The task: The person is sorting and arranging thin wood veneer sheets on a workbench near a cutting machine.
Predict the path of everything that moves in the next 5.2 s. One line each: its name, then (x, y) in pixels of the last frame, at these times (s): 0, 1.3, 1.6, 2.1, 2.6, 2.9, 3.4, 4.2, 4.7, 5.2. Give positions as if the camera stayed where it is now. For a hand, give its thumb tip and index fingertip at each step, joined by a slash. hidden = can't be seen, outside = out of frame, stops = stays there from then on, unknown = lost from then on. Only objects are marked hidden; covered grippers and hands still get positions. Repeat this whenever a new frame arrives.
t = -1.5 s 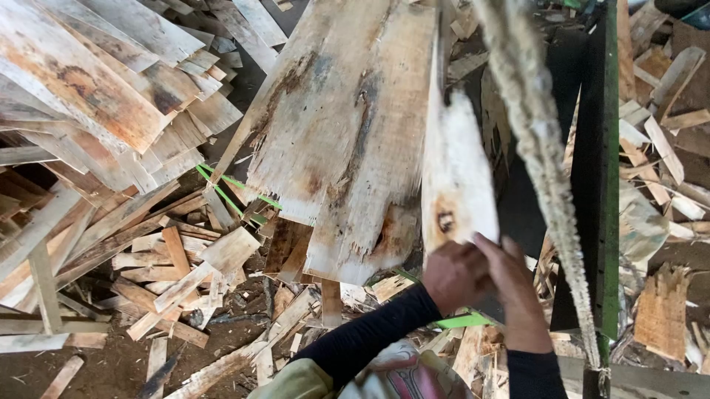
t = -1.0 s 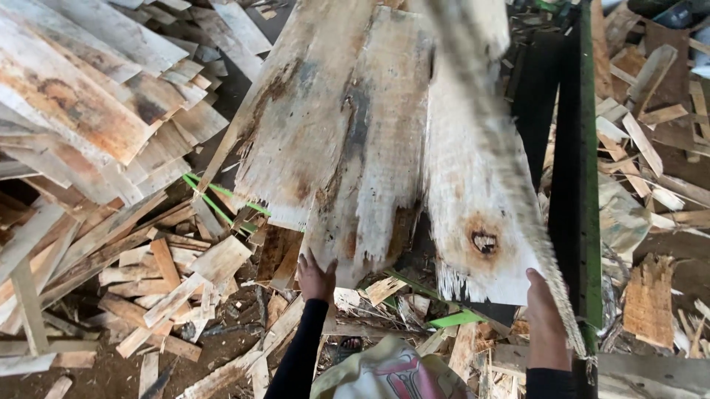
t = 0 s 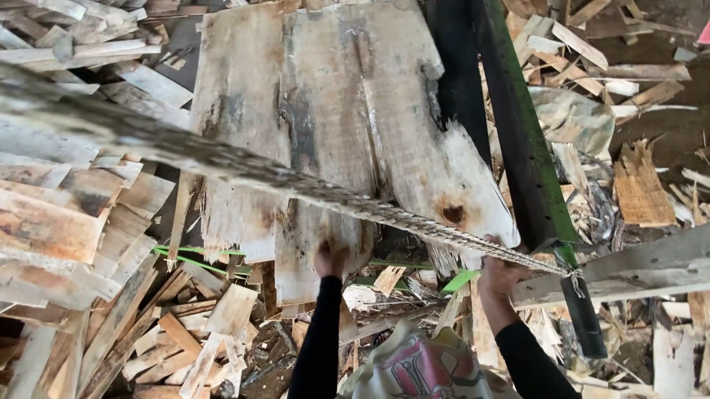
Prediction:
wood veneer sheet with a split and knot hole: (372, 127) (356, 125) (347, 118) (342, 128) (366, 126) (383, 118) (364, 128) (380, 135) (413, 135) (376, 136)
left hand: (349, 247)/(330, 236) (242, 269)/(248, 286) (231, 267)/(235, 271) (233, 267)/(223, 281) (395, 249)/(396, 239) (388, 238)/(409, 243) (393, 243)/(407, 249) (375, 267)/(377, 266) (436, 262)/(427, 256) (435, 270)/(423, 255)
right hand: (493, 243)/(500, 250) (460, 245)/(456, 248) (481, 192)/(473, 199) (436, 239)/(433, 238) (385, 227)/(397, 229) (411, 245)/(417, 260) (383, 260)/(395, 272) (426, 259)/(414, 259) (512, 307)/(512, 300) (462, 280)/(465, 279)

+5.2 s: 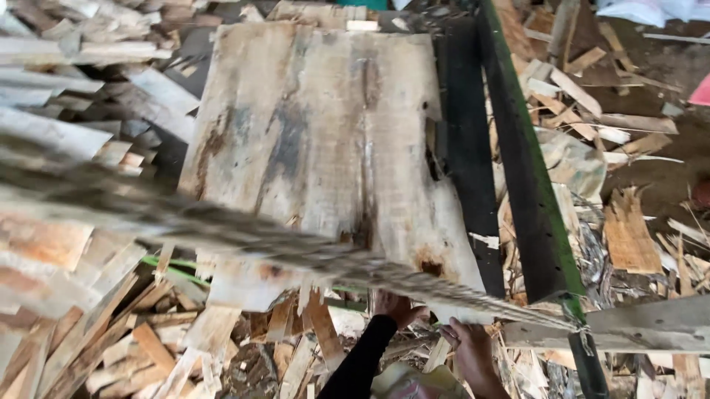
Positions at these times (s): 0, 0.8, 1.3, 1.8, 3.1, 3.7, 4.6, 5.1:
wood veneer sheet with a split and knot hole: (377, 166) (379, 157) (371, 147) (334, 140) (288, 185) (300, 182) (296, 149) (281, 157)
left hand: (428, 308)/(416, 291) (377, 243)/(384, 234) (305, 186)/(326, 171) (191, 157)/(199, 149) (277, 245)/(273, 237) (306, 234)/(305, 234) (247, 260)/(247, 259) (212, 293)/(205, 290)
right hand: (455, 320)/(457, 319) (452, 286)/(457, 262) (444, 297)/(441, 274) (374, 337)/(375, 327) (401, 260)/(400, 226) (398, 219)/(401, 198) (413, 150)/(406, 128) (428, 161)/(438, 142)

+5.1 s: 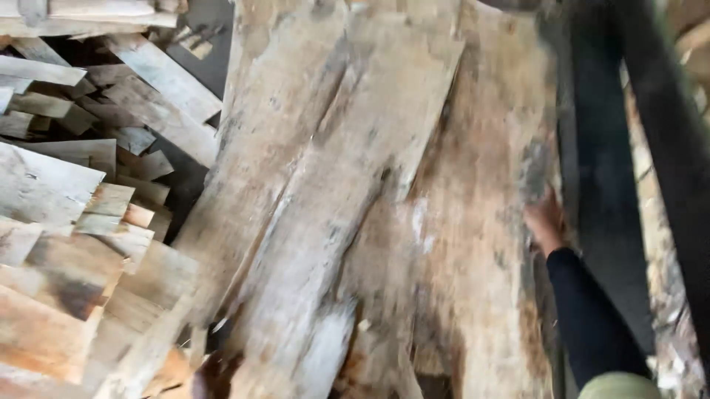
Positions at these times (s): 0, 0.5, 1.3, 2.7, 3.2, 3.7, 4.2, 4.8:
wood veneer sheet with a split and knot hole: (322, 188) (314, 184) (296, 248) (504, 277) (527, 318) (561, 313) (537, 274) (527, 235)
green and black cutter blade lever: (671, 133) (671, 133) (671, 133) (671, 133) (671, 133) outside outside outside
right hand: (523, 199)/(539, 171) (501, 186)/(529, 165) (331, 226)/(337, 176) (580, 354)/(607, 336) (619, 393)/(640, 367) outside outside outside

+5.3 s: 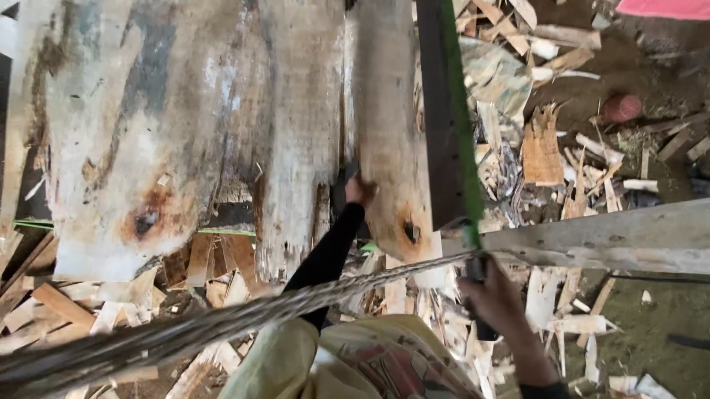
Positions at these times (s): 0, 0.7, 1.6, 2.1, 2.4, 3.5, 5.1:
wood veneer sheet with a split and knot hole: (355, 111) (354, 90) (339, 115) (345, 113) (359, 111) (339, 106) (345, 119)
green and black cutter blade lever: (446, 111) (466, 113) (466, 120) (466, 120) (466, 120) (466, 120) (454, 120)
left hand: (374, 181)/(364, 164) (367, 178)/(358, 162) (262, 253)/(241, 237) (282, 250)/(272, 233) (311, 237)/(314, 224) (262, 231)/(264, 229) (251, 234)/(262, 227)
right hand: (455, 276)/(471, 259) (447, 278)/(460, 270) (392, 240)/(404, 228) (388, 219)/(395, 196) (388, 223)/(395, 185) (399, 263)/(419, 252) (481, 278)/(469, 273)

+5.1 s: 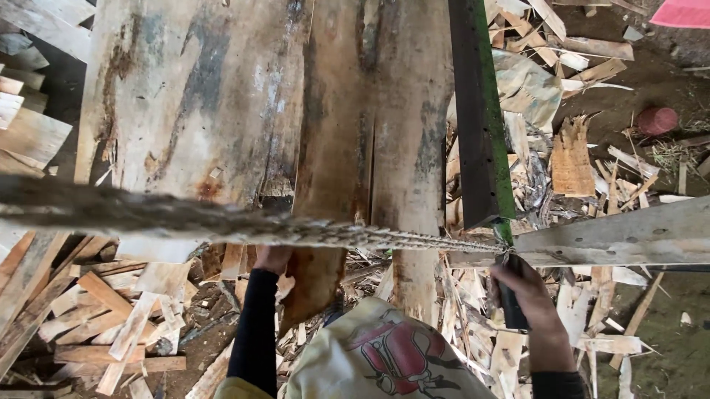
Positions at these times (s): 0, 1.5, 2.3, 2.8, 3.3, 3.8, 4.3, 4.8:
wood veneer sheet with a split and knot hole: (372, 127) (368, 109) (380, 104) (366, 88) (291, 116) (295, 131) (307, 135) (310, 151)
green and black cutter blade lever: (479, 111) (460, 118) (488, 114) (483, 102) (485, 123) (484, 118) (480, 126) (526, 108)
left hand: (284, 233)/(294, 227) (311, 199)/(306, 174) (318, 167)/(322, 155) (323, 174)/(321, 165) (371, 207)/(380, 206) (358, 202)/(357, 197) (341, 192)/(346, 197) (341, 201)/(342, 202)
right hand: (506, 267)/(494, 266) (461, 281)/(472, 275) (486, 274)/(495, 278) (479, 273)/(485, 277) (484, 281)/(489, 280) (478, 290)/(488, 289) (471, 291)/(484, 290) (541, 292)/(552, 290)

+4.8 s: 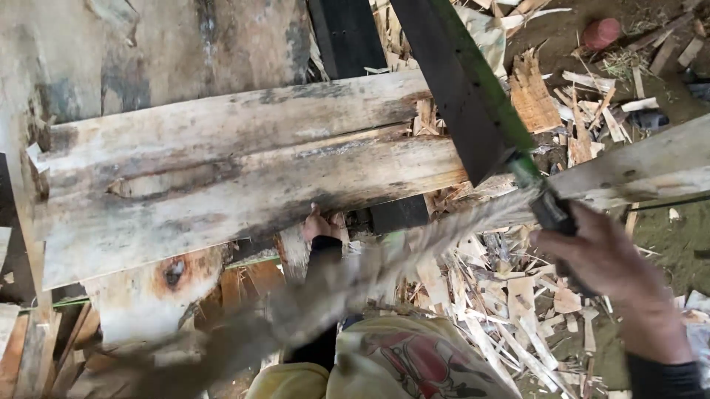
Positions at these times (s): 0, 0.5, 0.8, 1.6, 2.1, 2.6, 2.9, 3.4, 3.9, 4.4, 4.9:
wood veneer sheet with a split and knot hole: (266, 166) (225, 172) (230, 182) (223, 229) (273, 132) (283, 127) (294, 138) (309, 156) (327, 151) (319, 138) (316, 132)
green and black cutter blade lever: (455, 72) (410, 103) (403, 79) (436, 116) (436, 116) (436, 116) (436, 116) (436, 116) (436, 116) (436, 116) (421, 122)
left hand: (314, 205)/(317, 206) (320, 209)/(316, 212) (289, 243)/(285, 239) (154, 228)/(169, 210) (331, 149)/(299, 131) (266, 287)/(253, 286) (272, 291)/(279, 285) (280, 278)/(272, 268) (287, 272)/(284, 257) (282, 246)/(279, 229) (282, 231)/(274, 210)
right hand: (528, 241)/(538, 234) (468, 256)/(476, 253) (482, 240)/(500, 218) (382, 291)/(376, 273) (367, 280)/(368, 280) (400, 254)/(390, 259) (402, 249)/(400, 244) (408, 247)/(413, 234) (418, 245)/(422, 239) (470, 236)/(458, 232) (476, 256)/(483, 244)

